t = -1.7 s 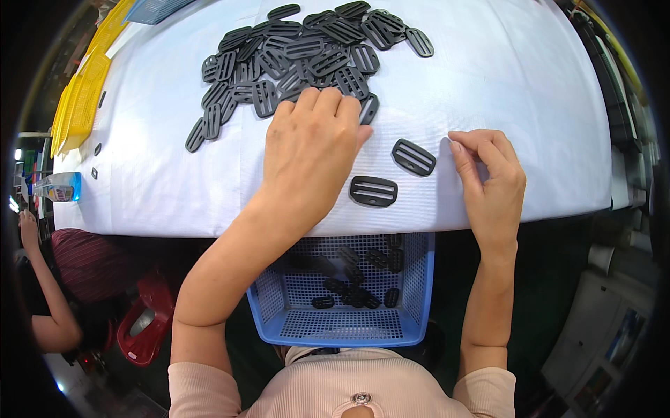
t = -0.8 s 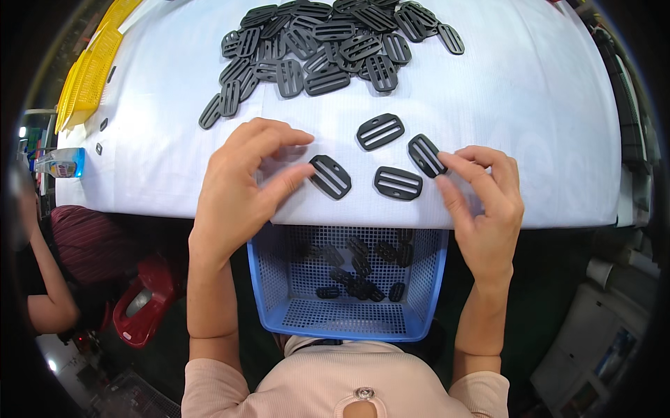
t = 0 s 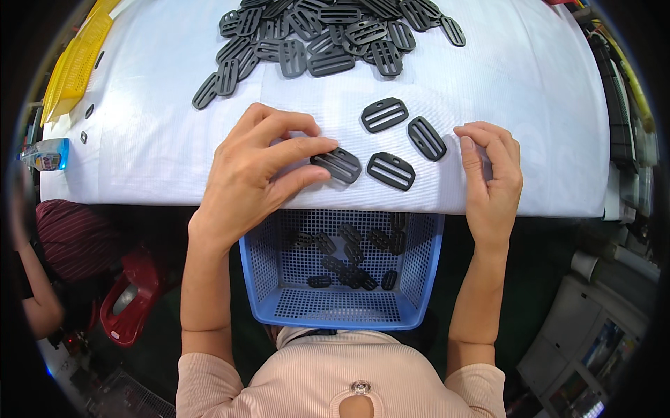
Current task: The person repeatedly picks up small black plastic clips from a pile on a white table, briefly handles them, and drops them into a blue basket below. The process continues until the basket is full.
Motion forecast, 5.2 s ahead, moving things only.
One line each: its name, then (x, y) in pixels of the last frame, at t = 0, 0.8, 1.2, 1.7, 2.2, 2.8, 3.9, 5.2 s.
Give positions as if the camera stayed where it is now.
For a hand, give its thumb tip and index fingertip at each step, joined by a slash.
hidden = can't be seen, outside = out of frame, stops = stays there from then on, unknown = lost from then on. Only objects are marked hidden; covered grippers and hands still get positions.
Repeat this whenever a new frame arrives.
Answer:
black plastic clip: (390, 170) (385, 198) (383, 177) (383, 181) stops
black plastic clip: (426, 138) (426, 138) (426, 138) (426, 138) (426, 138) (425, 138) (428, 158) (428, 158)
black plastic clip: (337, 164) (326, 135) stops
left hand: (317, 176)/(327, 144) (380, 208)/(363, 169) (382, 194)/(371, 151) (381, 211)/(370, 162) (382, 205)/(376, 159) (359, 198)/(350, 144) (319, 112)/(315, 99) (188, 119)/(194, 97)
right hand: (464, 142)/(461, 134) (418, 200)/(407, 169) (421, 201)/(405, 167) (405, 212)/(398, 172) (406, 206)/(398, 161) (430, 159)/(438, 133) (464, 163)/(460, 139) (363, 179)/(395, 95)

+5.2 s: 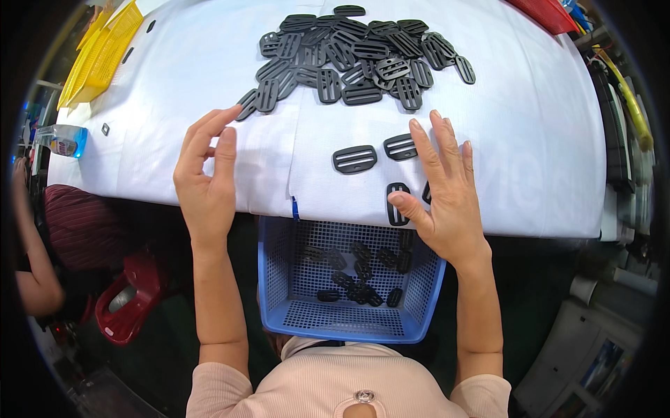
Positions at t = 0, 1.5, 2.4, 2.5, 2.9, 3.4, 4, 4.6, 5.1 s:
black plastic clip: hidden (389, 178) (389, 178) (389, 178) (389, 178) (389, 178) (389, 178) (392, 166) (385, 161)
black plastic clip: hidden (379, 192) (427, 196) stops
black plastic clip: hidden (414, 155) (412, 158) (412, 157) (434, 160) (443, 167) stops
black plastic clip: hidden (361, 125) (361, 125) (361, 125) (360, 126) (364, 131) (340, 135) stops
black plastic clip: hidden (413, 126) (413, 126) (413, 126) (413, 126) (413, 128) (420, 141) (433, 139) (428, 138)
left hand: (228, 129)/(235, 110) (323, 177)/(334, 149) (321, 169)/(322, 157) (312, 149)/(319, 134) (333, 134)/(355, 120) (345, 141)/(360, 119) (326, 130)/(327, 113) (394, 196)/(401, 174) (357, 118)/(355, 113)
right hand: (382, 200)/(413, 127) (391, 206)/(390, 179) (423, 170)/(424, 155) (426, 168)/(425, 155) (457, 165)/(456, 154) (435, 142)/(424, 120) (433, 148)/(426, 129) (450, 140)/(449, 134) (465, 166)/(452, 142)

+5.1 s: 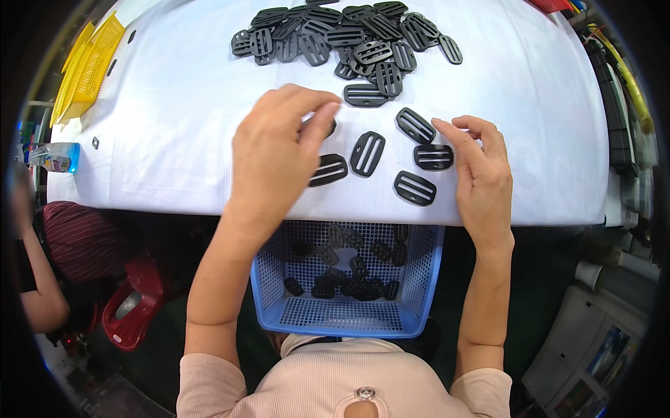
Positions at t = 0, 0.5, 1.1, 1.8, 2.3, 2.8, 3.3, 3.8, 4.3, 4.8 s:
black plastic clip: (367, 154) (367, 154) (367, 184) (382, 189) (381, 188) (378, 189) (375, 186) (387, 184) (377, 192) (379, 191)
left hand: (333, 111)/(332, 105) (344, 156)/(340, 131) (368, 202)/(351, 171) (373, 212)/(380, 170) (370, 205)/(379, 166) (370, 206)/(376, 166) (370, 204)/(374, 165) (385, 201)/(383, 163) (364, 198)/(385, 156) (370, 215)/(371, 174)
right hand: (457, 153)/(441, 128) (416, 151)/(404, 127) (395, 207)/(390, 177) (406, 226)/(397, 190) (413, 210)/(390, 159) (405, 209)/(392, 164) (401, 202)/(389, 155) (430, 216)/(422, 181) (411, 228)/(401, 194) (420, 238)/(391, 197)

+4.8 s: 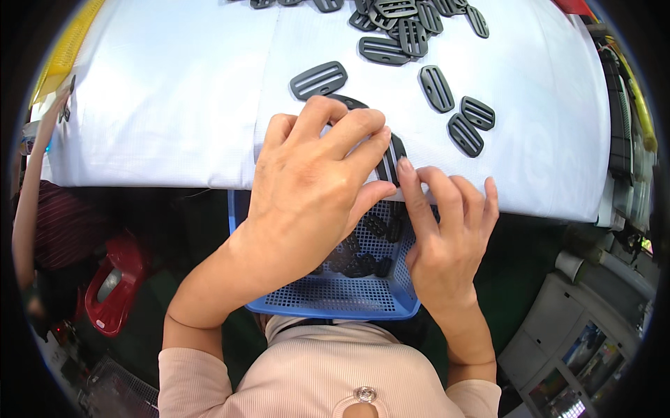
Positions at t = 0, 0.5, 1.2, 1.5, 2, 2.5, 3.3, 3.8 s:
black plastic clip: (390, 159) (391, 153) (386, 153) (390, 151) (397, 159) (402, 160) (383, 142) (383, 142)
black plastic clip: (383, 50) (383, 50) (383, 50) (383, 50) (383, 50) (383, 50) (383, 50) (377, 87)
left hand: (378, 186)/(384, 137) (373, 176)/(379, 132) (379, 174)/(381, 129) (374, 169)/(376, 124) (385, 175)/(388, 146) (390, 176)/(390, 149) (376, 140)/(375, 107) (358, 92)/(380, 67)
right hand: (429, 215)/(403, 167) (425, 213)/(400, 160) (405, 170)/(395, 124) (435, 225)/(426, 186) (417, 210)/(416, 166) (418, 208)/(418, 159) (443, 183)/(440, 151) (429, 112)/(419, 82)

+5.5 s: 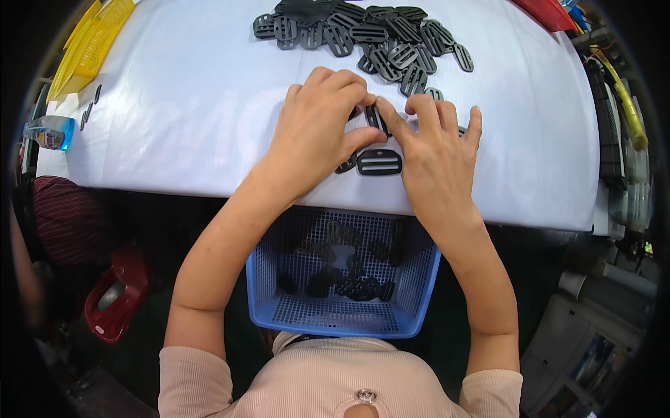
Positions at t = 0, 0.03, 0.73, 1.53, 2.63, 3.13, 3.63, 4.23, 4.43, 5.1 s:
black plastic clip: (347, 162) (347, 162) (347, 162) (347, 162) (347, 162) (347, 162) (347, 162) (347, 162) (347, 162) (340, 184)
black plastic clip: (379, 162) (379, 162) (379, 162) (379, 162) (379, 162) (379, 162) (379, 162) (379, 162) (379, 162) (374, 190)
black plastic clip: (449, 159) (449, 159) (449, 159) (449, 159) (449, 159) (449, 159) (449, 159) (449, 159) (449, 159) (393, 168)
black plastic clip: (433, 94) (433, 94) (433, 94) (433, 94) (433, 94) (433, 94) (450, 120) (455, 124) (455, 126) hidden
black plastic clip: (378, 119) (377, 119) (376, 120) (376, 120) (388, 125) (389, 124) (391, 149) (391, 149) (391, 149) hidden
black plastic clip: (414, 82) (414, 82) (414, 82) (414, 82) (414, 82) (414, 82) (414, 82) (420, 109) (417, 112) (375, 134)
left hand: (369, 133)/(360, 105) (370, 132)/(361, 104) (351, 117)/(349, 84) (271, 96)/(282, 81) (378, 140)/(373, 107) (380, 137)/(370, 111) (356, 141)/(373, 125) (289, 98)/(302, 83) (291, 101)/(300, 88) (369, 207)/(372, 123)
right hand: (407, 139)/(386, 105) (406, 136)/(385, 102) (430, 161)/(418, 140) (453, 121)/(457, 115) (420, 167)/(404, 136) (434, 174)/(422, 151) (441, 131)/(455, 102) (446, 119)/(450, 115) (491, 123)/(487, 116) (386, 195)/(385, 138)

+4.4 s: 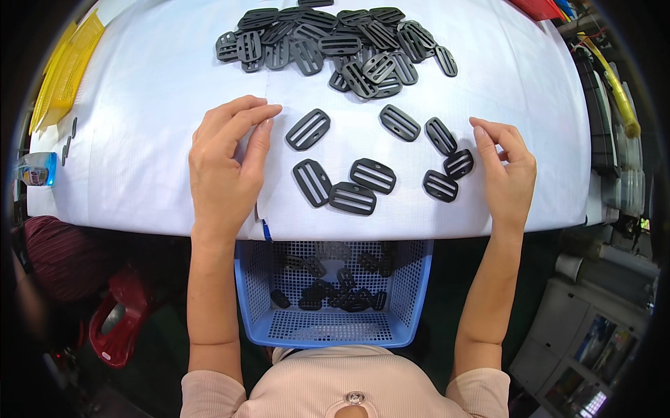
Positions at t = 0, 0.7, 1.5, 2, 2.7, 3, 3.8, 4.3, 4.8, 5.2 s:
black plastic clip: (312, 183) (323, 213) hidden hidden hidden hidden hidden hidden hidden hidden
black plastic clip: (353, 199) (356, 223) hidden hidden hidden hidden hidden hidden hidden hidden
black plastic clip: (441, 186) (368, 192) hidden hidden hidden hidden hidden hidden hidden hidden
black plastic clip: (400, 122) (356, 151) hidden hidden hidden hidden hidden hidden hidden hidden
black plastic clip: hidden hidden hidden (377, 156) (352, 187) (301, 200) stops
black plastic clip: hidden hidden hidden (415, 193) (407, 202) (410, 201) (407, 203) (455, 169) stops
black plastic clip: hidden hidden hidden (410, 157) (410, 157) (410, 157) (399, 164) (410, 171) stops
left hand: (263, 127)/(272, 111) (352, 231)/(351, 144) (319, 171)/(336, 160) (349, 175)/(360, 145) (333, 207)/(350, 177) (362, 196)/(375, 160) (374, 172)/(402, 141) (399, 197)/(407, 162) (402, 195)/(407, 163) (395, 189)/(404, 164)
right hand: (479, 131)/(475, 123) (370, 217)/(366, 158) (421, 83)/(399, 66) (429, 190)/(430, 168) (421, 213)/(422, 197) (426, 207)/(428, 196) (420, 213)/(416, 200) (427, 210)/(421, 175) (434, 213)/(425, 173) (434, 218)/(419, 171)

